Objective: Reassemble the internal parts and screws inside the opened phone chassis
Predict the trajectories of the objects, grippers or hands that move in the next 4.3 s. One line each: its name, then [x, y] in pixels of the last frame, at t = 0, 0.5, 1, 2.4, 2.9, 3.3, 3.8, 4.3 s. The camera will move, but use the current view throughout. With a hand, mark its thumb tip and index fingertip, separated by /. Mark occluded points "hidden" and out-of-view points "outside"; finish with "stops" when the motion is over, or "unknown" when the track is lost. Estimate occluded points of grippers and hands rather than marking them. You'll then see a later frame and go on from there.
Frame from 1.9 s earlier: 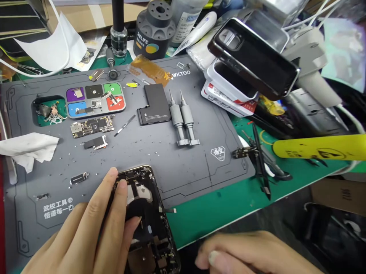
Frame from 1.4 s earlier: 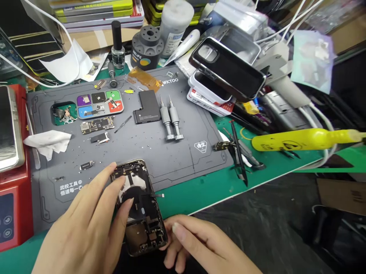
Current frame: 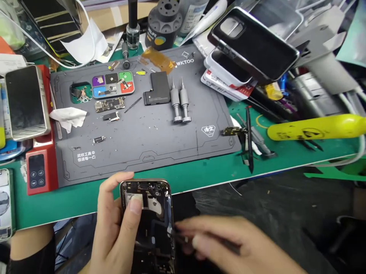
opened phone chassis: [149, 232] [163, 240] [163, 241] [155, 228] [153, 230] [150, 231] [149, 236] [151, 238]
left hand: [134, 190]/[128, 176] [148, 206]/[144, 189] [150, 206]/[143, 192] [145, 201]/[141, 185] [143, 198]/[140, 182] [154, 196]/[137, 180] [139, 194]/[138, 180] [144, 192]/[139, 184]

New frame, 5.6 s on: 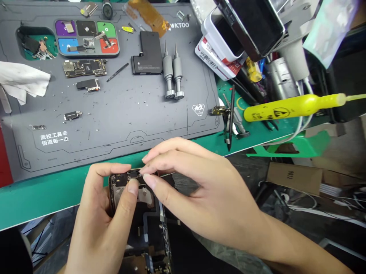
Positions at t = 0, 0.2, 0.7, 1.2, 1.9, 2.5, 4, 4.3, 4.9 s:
opened phone chassis: [140, 228] [140, 227] [140, 224] [140, 226] [139, 230] [137, 220] [138, 228] [136, 227] [138, 224]
left hand: [129, 180]/[121, 173] [130, 178]/[120, 170] [130, 185]/[128, 176] [126, 188]/[128, 181] [125, 193]/[127, 179] [126, 204]/[121, 185] [127, 185]/[131, 170] [127, 184]/[128, 172] [128, 183]/[128, 168]
right hand: [153, 170]/[144, 180] [152, 171]/[143, 178] [139, 186]/[151, 178] [142, 181]/[142, 184] [145, 183]/[130, 201] [132, 188]/[130, 184] [141, 172]/[135, 185] [143, 172]/[135, 183] [142, 169]/[134, 179]

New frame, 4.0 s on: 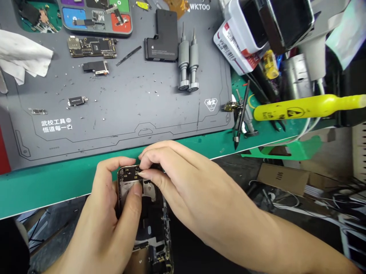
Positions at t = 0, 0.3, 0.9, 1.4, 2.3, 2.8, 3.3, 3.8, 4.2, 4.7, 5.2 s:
opened phone chassis: [145, 222] [143, 222] [146, 219] [147, 219] [146, 218] [147, 214] [146, 213] [145, 212] [144, 211] stops
left hand: [132, 178]/[138, 163] [133, 177]/[134, 164] [134, 176]/[135, 161] [127, 172]/[134, 159] [128, 174]/[136, 158] [126, 170]/[132, 157] [127, 171]/[131, 158] [124, 169]/[126, 155] [126, 169]/[128, 155] [126, 171]/[125, 155] [135, 161]/[120, 143]
right hand: [149, 165]/[142, 178] [150, 166]/[141, 177] [150, 162]/[141, 172] [148, 161]/[141, 171] [147, 161]/[143, 174] [150, 160]/[146, 174] [151, 161]/[138, 171] [148, 161]/[133, 168] [143, 165]/[142, 164] [152, 164]/[145, 166] [138, 162]/[142, 163]

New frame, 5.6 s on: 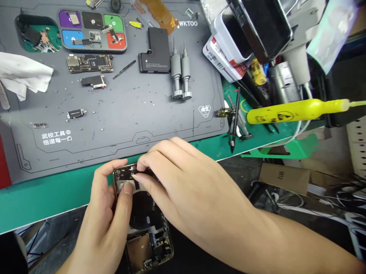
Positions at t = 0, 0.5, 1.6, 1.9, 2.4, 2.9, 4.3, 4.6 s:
tiny black phone part: hidden hidden hidden hidden [144, 166] [156, 124] stops
right hand: [139, 169]/[142, 175] [145, 168]/[141, 174] [152, 165]/[148, 177] [150, 165]/[145, 175] [153, 161]/[150, 174] [167, 121]/[161, 129] [148, 169]/[140, 174] [144, 172]/[139, 177]

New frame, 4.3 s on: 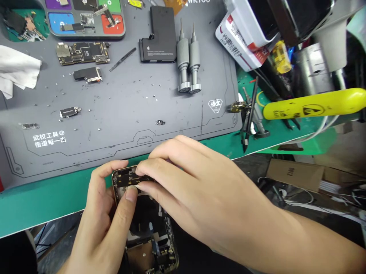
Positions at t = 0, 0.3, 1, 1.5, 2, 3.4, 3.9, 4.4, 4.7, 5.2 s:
right hand: [149, 172]/[140, 177] [145, 176]/[140, 180] [141, 174]/[141, 182] [143, 177]/[138, 176] [146, 180]/[142, 193] [150, 168]/[144, 170] [170, 173]/[156, 187] [161, 175]/[148, 185] [159, 177]/[153, 198] [158, 174]/[153, 197]

